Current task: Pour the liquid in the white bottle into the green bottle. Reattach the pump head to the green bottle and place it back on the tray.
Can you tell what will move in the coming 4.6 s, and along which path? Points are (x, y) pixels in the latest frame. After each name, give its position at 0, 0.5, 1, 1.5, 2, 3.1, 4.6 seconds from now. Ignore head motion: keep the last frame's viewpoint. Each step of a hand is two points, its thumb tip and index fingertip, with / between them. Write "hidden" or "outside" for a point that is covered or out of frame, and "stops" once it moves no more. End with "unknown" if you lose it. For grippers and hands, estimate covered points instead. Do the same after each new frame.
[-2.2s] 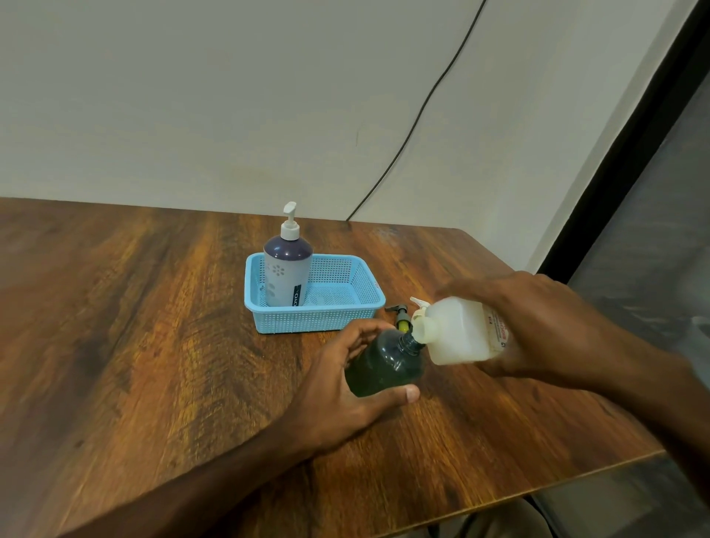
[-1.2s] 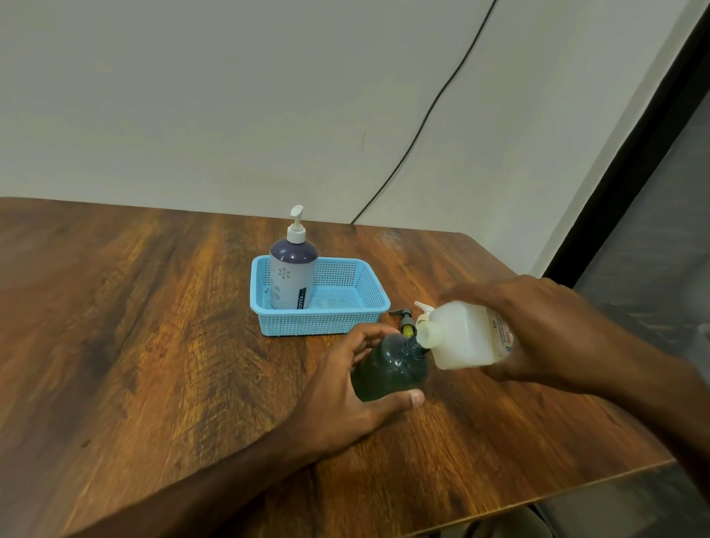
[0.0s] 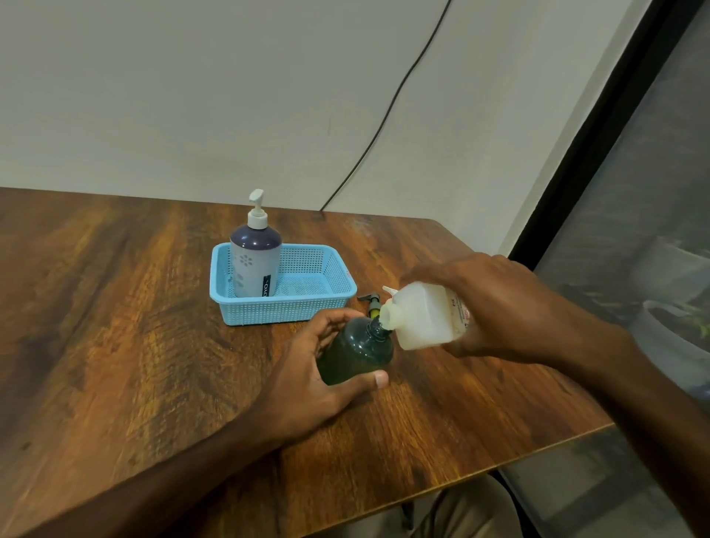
white translucent bottle: (427, 315) (425, 315) (423, 314) (423, 314) (423, 314) (432, 333) (442, 336)
left hand: (384, 381)/(364, 319) (383, 381)/(362, 319) (382, 379)/(362, 318) (383, 379)/(361, 317) (383, 380)/(361, 316) (380, 384)/(352, 314) (372, 384)/(344, 319)
right hand: (436, 349)/(401, 288) (435, 350)/(399, 287) (432, 346)/(396, 282) (432, 347)/(396, 284) (432, 345)/(395, 283) (422, 341)/(443, 287) (427, 349)/(462, 295)

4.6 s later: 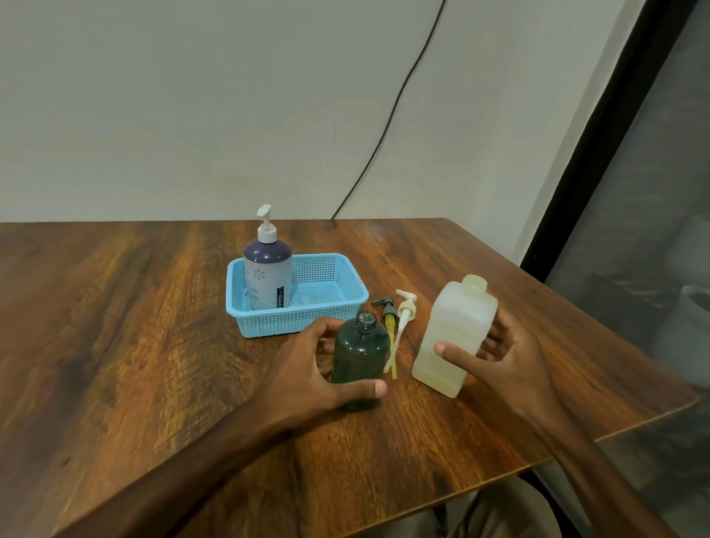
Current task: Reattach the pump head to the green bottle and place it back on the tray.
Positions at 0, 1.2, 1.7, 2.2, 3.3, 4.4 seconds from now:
white translucent bottle: (455, 337) (421, 352) stops
green bottle: (361, 359) (351, 359) (339, 358) (339, 357) (339, 358) (332, 364)
green pump head with yellow tube: (389, 319) (389, 319) (389, 319) hidden (337, 221) (338, 265)
left hand: (385, 390)/(356, 326) (375, 381)/(348, 324) (363, 380)/(337, 324) (362, 381)/(337, 323) (363, 381)/(339, 326) (360, 358)/(330, 280)
right hand: (441, 351)/(474, 294) (459, 344)/(476, 316) unknown

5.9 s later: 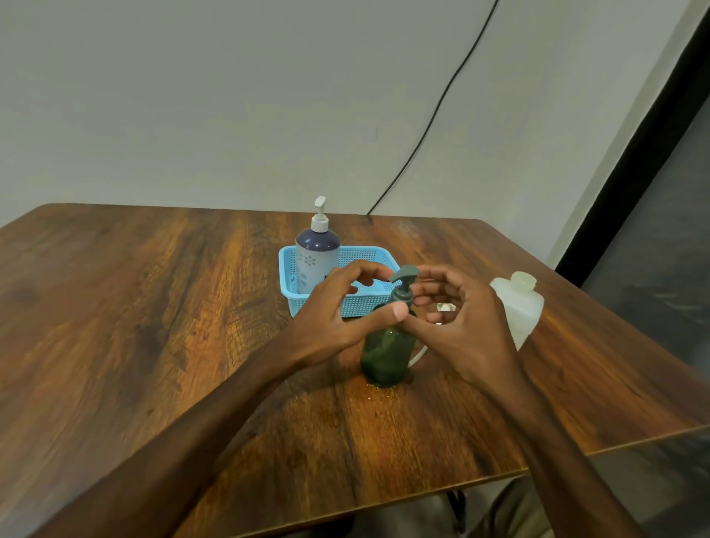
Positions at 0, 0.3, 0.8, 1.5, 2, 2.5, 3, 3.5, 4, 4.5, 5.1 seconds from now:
green bottle: (388, 347) (390, 346) (392, 346) (392, 347) (393, 346) (392, 345) (391, 346) (392, 345) (390, 317) (391, 308) (376, 235)
green pump head with yellow tube: (403, 291) (402, 290) (403, 290) (404, 290) (404, 290) (404, 289) (402, 286) (402, 285) (406, 259) (405, 247) (391, 173)
left hand: (399, 307)/(393, 277) (422, 311)/(407, 282) (401, 304)/(406, 281) (420, 309)/(411, 267) (422, 307)/(406, 270) (424, 311)/(408, 281) (406, 310)/(412, 296) (407, 309)/(405, 287) (333, 278)/(334, 274) (326, 274)/(327, 267) (307, 264)/(300, 249)
right hand: (393, 310)/(414, 271) (383, 339)/(411, 281) (383, 339)/(412, 281) (387, 339)/(416, 279) (386, 341)/(418, 280) (385, 341)/(419, 280) (383, 340)/(416, 278) (385, 340)/(415, 280) (372, 318)/(407, 254) (373, 304)/(409, 244) (352, 209)/(403, 174)

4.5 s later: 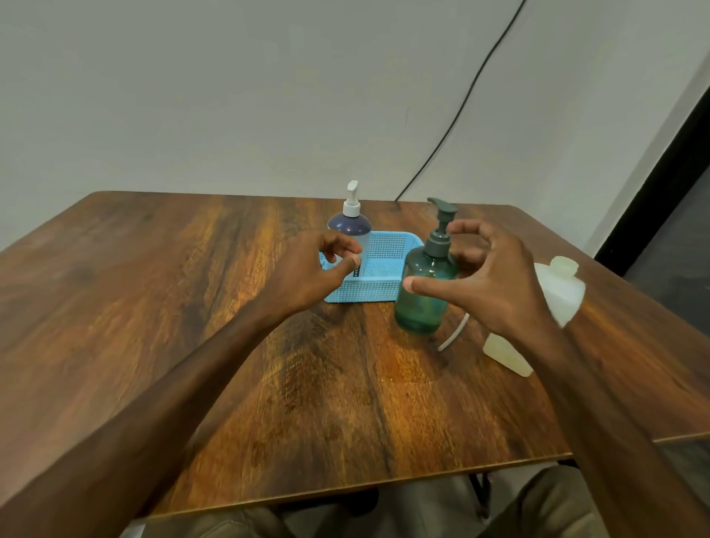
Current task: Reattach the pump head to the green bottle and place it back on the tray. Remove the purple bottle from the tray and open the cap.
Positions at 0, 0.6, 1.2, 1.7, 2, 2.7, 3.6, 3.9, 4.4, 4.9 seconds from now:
green bottle: (425, 291) (409, 219) (399, 250) stops
green pump head with yellow tube: (440, 230) (426, 155) (408, 209) stops
purple pump bottle: (348, 242) (348, 242) (348, 242) (350, 242) (352, 244) (433, 264) (524, 353) (535, 350) stops
left hand: (359, 257)/(359, 251) (339, 247)/(332, 233) (335, 255)/(322, 232) (364, 243)/(333, 214) (365, 249)/(338, 218) (449, 264)/(404, 213) (545, 373)/(506, 304) (565, 347)/(525, 279) (547, 308)/(535, 296) (548, 310)/(546, 304)
right hand: (407, 286)/(444, 227) (387, 192)/(438, 156) (383, 238)/(426, 208) (406, 254)/(439, 221) (445, 296)/(458, 277) (538, 323)/(562, 323) (556, 341)/(594, 311) (566, 349)/(607, 314) (590, 365)/(636, 326) (504, 351)/(534, 301)

